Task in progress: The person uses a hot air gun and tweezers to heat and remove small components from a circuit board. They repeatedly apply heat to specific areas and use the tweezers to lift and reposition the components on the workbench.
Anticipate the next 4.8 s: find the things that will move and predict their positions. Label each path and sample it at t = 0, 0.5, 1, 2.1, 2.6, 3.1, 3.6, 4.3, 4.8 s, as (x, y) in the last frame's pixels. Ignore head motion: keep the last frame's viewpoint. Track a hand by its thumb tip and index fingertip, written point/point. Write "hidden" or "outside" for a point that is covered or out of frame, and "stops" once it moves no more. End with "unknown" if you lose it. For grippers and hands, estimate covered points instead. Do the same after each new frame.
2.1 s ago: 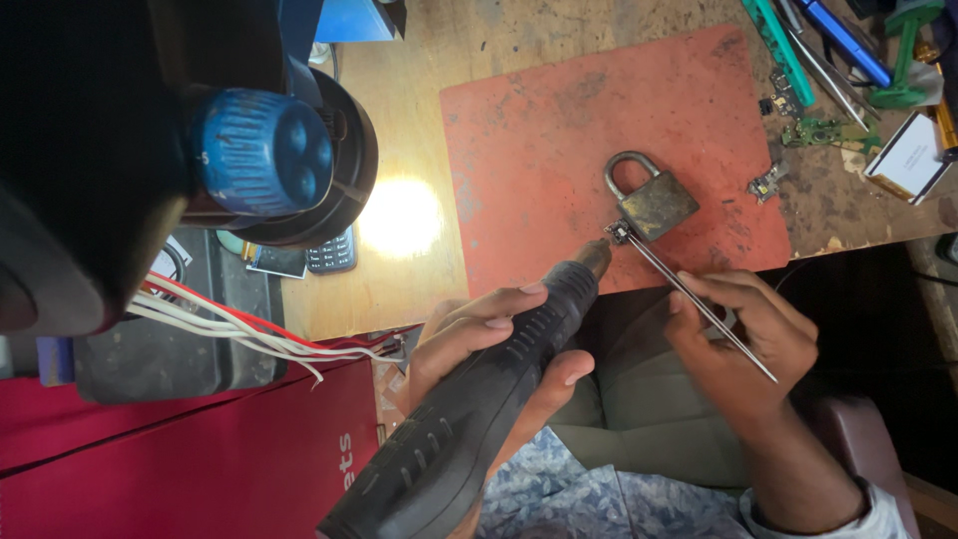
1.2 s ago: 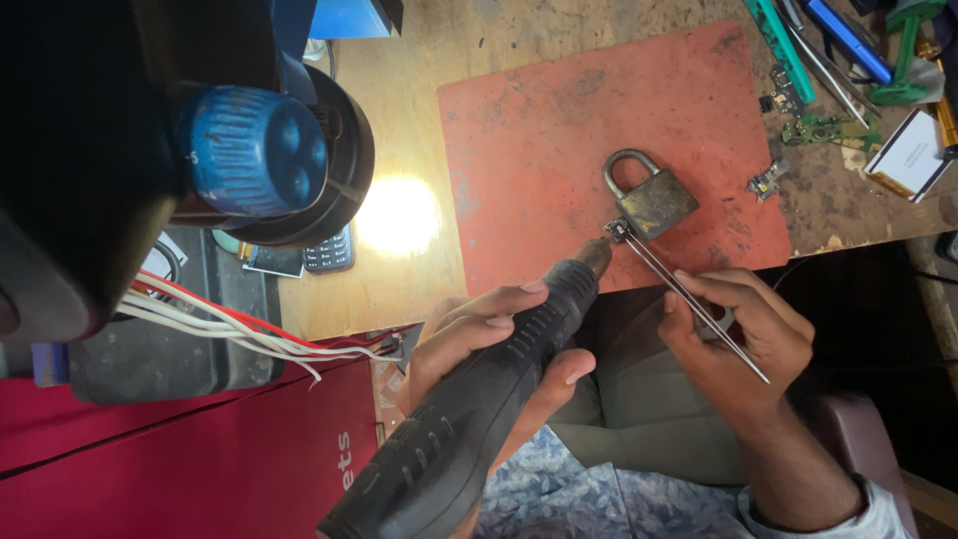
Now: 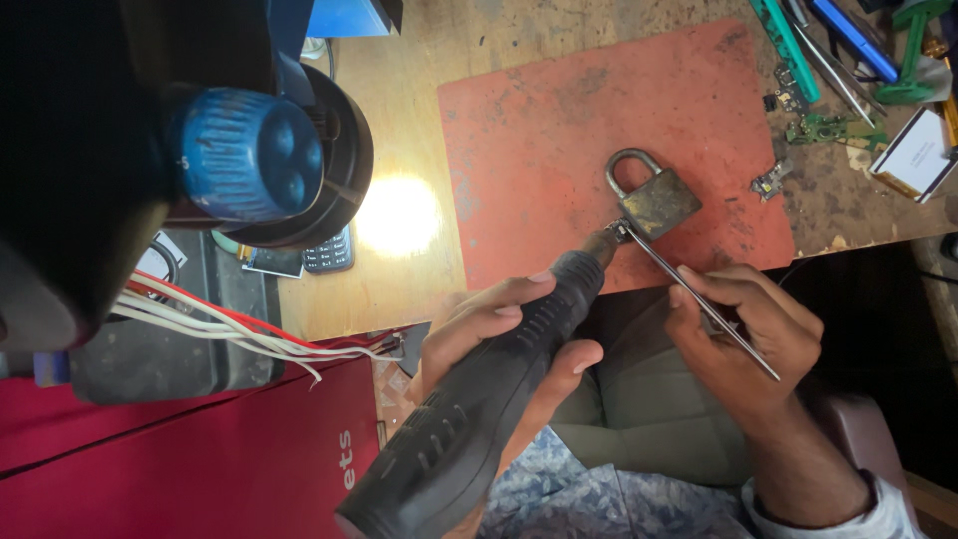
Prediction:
black hot air gun: (477, 394) (476, 396) (476, 395) (481, 400) (482, 394) (463, 419) (443, 427) (412, 463) (407, 457)
long metal tweezers: (702, 304) (699, 305) (700, 304) (714, 307) (726, 329) (726, 327) (729, 320) (721, 313) (717, 305)
left hand: (601, 355)/(510, 309) (601, 358)/(511, 312) (598, 360)/(508, 309) (603, 363)/(515, 313) (598, 355)/(513, 308) (576, 365)/(482, 329) (523, 432)/(407, 404) (570, 384)/(451, 368) (568, 379)/(449, 365)
right hand: (675, 289)/(691, 272) (672, 289)/(687, 272) (674, 288)/(690, 269) (697, 295)/(716, 286) (693, 303)/(720, 302) (696, 300)/(721, 301) (704, 294)/(728, 299) (691, 287)/(710, 291) (688, 284)/(710, 290)

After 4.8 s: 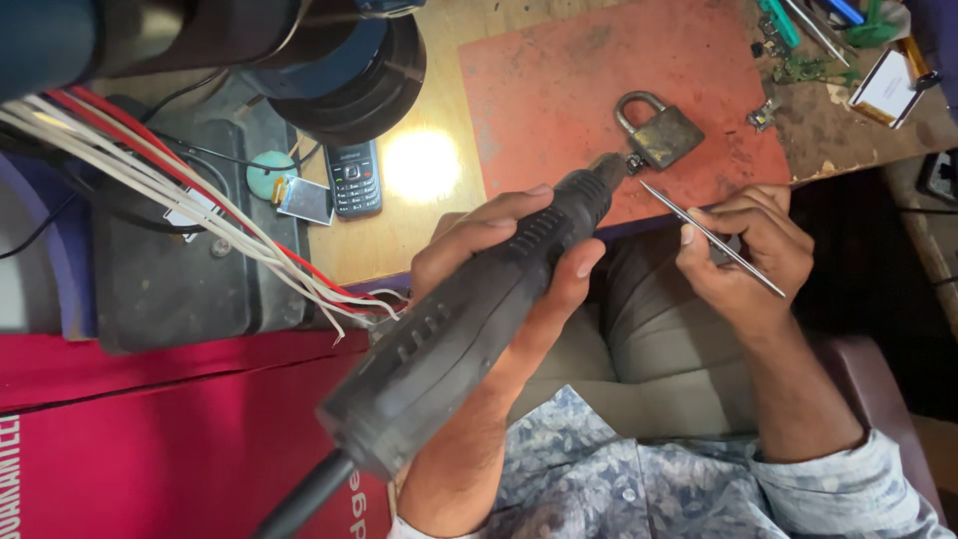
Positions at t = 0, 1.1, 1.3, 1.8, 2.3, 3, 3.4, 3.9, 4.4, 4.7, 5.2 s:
black hot air gun: (469, 317) (483, 311) (482, 311) (483, 310) (499, 305) (512, 294) (497, 312) stops
long metal tweezers: (711, 238) (700, 237) (699, 237) (704, 237) (697, 226) (695, 230) (693, 231) stops
small metal connector component: (635, 163) (635, 163) (635, 163) (635, 163) (640, 166) (642, 170) (646, 171) (653, 171) (660, 167) stops
left hand: (600, 248)/(509, 215) (609, 251)/(525, 218) (606, 251)/(522, 219) (609, 251)/(525, 218) (621, 250)/(540, 217) (619, 241)/(541, 209) (612, 259)/(525, 229) stops
right hand: (684, 223)/(704, 225) (676, 224)/(696, 222) (675, 224)/(696, 222) (678, 222)/(698, 221) (672, 220)/(691, 212) (669, 224)/(688, 213) (669, 224)/(685, 212) (667, 226)/(683, 215) (674, 230)/(693, 224) stops

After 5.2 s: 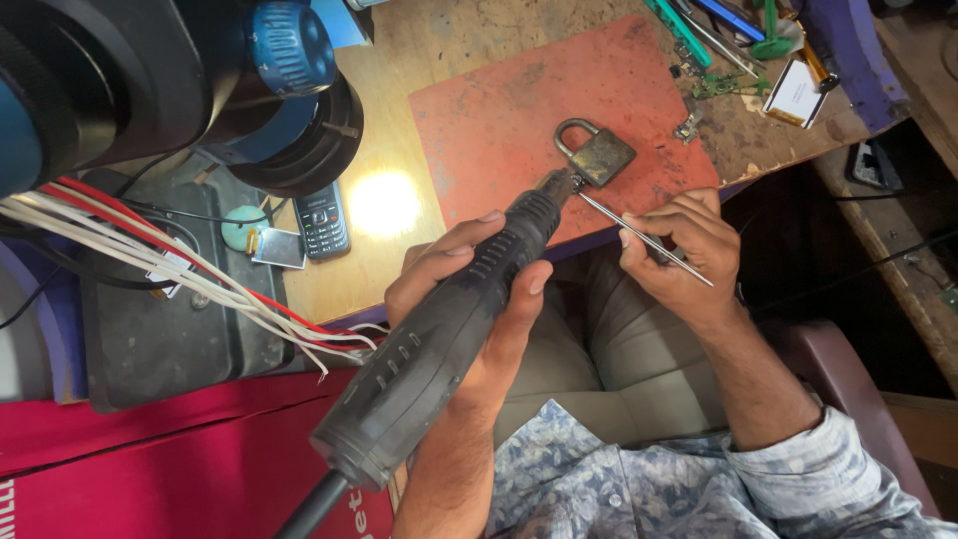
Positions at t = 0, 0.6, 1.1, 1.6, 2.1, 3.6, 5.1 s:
black hot air gun: (445, 328) (447, 327) (444, 328) (445, 327) (446, 327) (471, 294) (478, 283)
long metal tweezers: (645, 240) (645, 233) (646, 234) (648, 238) (651, 241) (654, 257) (664, 243)
left hand: (549, 267)/(461, 249) (552, 267)/(463, 248) (547, 267)/(458, 250) (548, 266)/(459, 248) (548, 265)/(459, 248) (537, 280)/(452, 264) (527, 281)/(451, 263)
right hand: (620, 232)/(636, 226) (619, 228)/(633, 217) (621, 229)/(634, 220) (622, 231)/(637, 222) (624, 233)/(639, 225) (630, 249)/(644, 234) (632, 229)/(646, 219)

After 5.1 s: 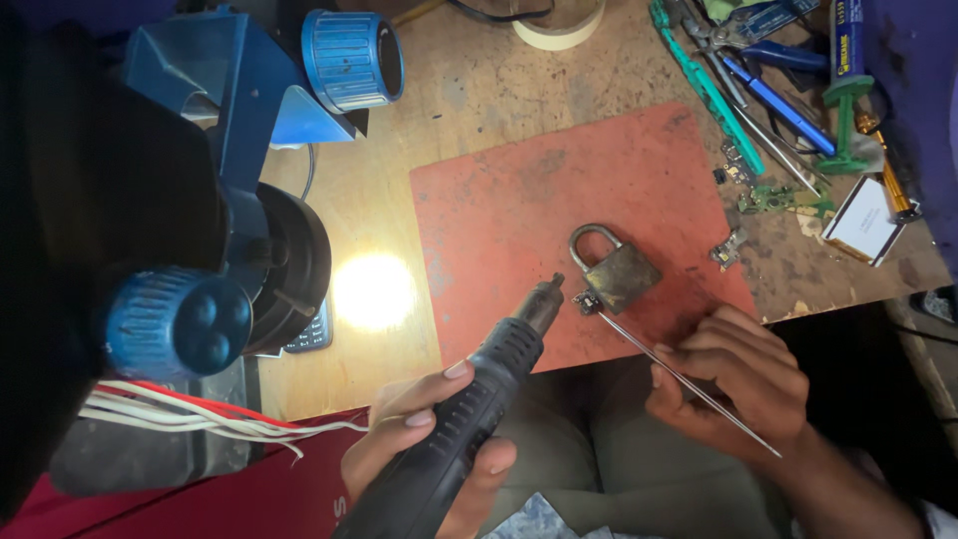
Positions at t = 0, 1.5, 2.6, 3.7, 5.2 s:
black hot air gun: (449, 442) (436, 450) (443, 460) (456, 468) (461, 464)
long metal tweezers: (690, 385) (676, 379) (672, 375) (675, 378) (687, 384)
left hand: (510, 439)/(418, 418) (496, 457)/(402, 432) (520, 446)/(423, 425) (545, 445)/(449, 419) (552, 440)/(461, 411)

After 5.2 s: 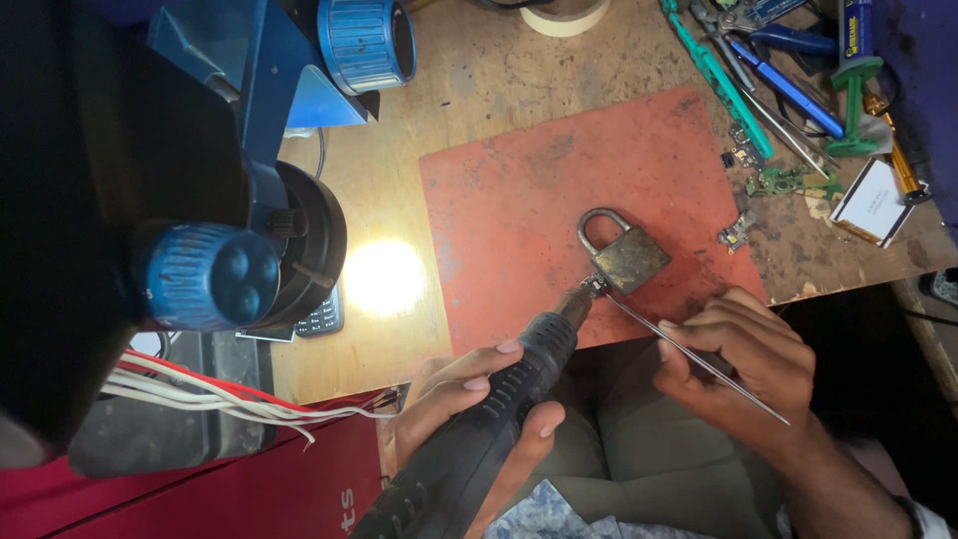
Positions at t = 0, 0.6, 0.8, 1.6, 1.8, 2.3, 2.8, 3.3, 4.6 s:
black hot air gun: (476, 431) (470, 434) (469, 436) (472, 435) (472, 435) (473, 434) (469, 438) (458, 454) (465, 457)
long metal tweezers: (698, 359) (702, 362) (693, 361) (680, 355) (679, 357) (676, 356) (692, 363) (646, 377) (640, 376)
right hand: (664, 334)/(677, 326) (666, 331)/(679, 323) (657, 335)/(672, 326) (648, 336)/(660, 325) (651, 339)/(658, 325) (652, 338)/(658, 326) (658, 341)/(674, 331) (633, 361)/(645, 349) (626, 359)/(636, 354)

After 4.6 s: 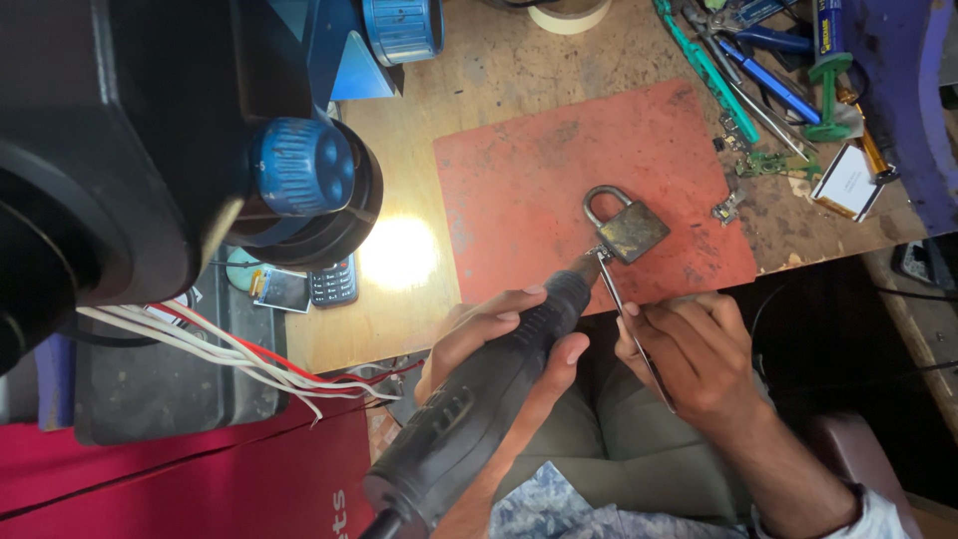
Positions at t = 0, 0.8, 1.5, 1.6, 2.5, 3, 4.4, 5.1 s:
black hot air gun: (482, 392) (491, 386) (483, 392) (483, 393) (496, 384) (498, 383) (456, 406) (446, 408)
long metal tweezers: (636, 335) (637, 335) (633, 335) (634, 335) (632, 333) (634, 335) (639, 329) (675, 325)
left hand: (580, 347)/(508, 316) (586, 347)/(518, 310) (582, 351)/(509, 315) (583, 350)/(507, 316) (590, 345)/(523, 308) (593, 344)/(526, 307) (567, 357)/(479, 323) (561, 349)/(471, 324)
right hand: (622, 321)/(633, 314) (622, 323)/(636, 310) (623, 323)/(631, 308) (624, 321)/(631, 310) (624, 318)/(631, 308) (626, 317)/(629, 306) (631, 318)/(638, 304) (656, 314)/(670, 303)

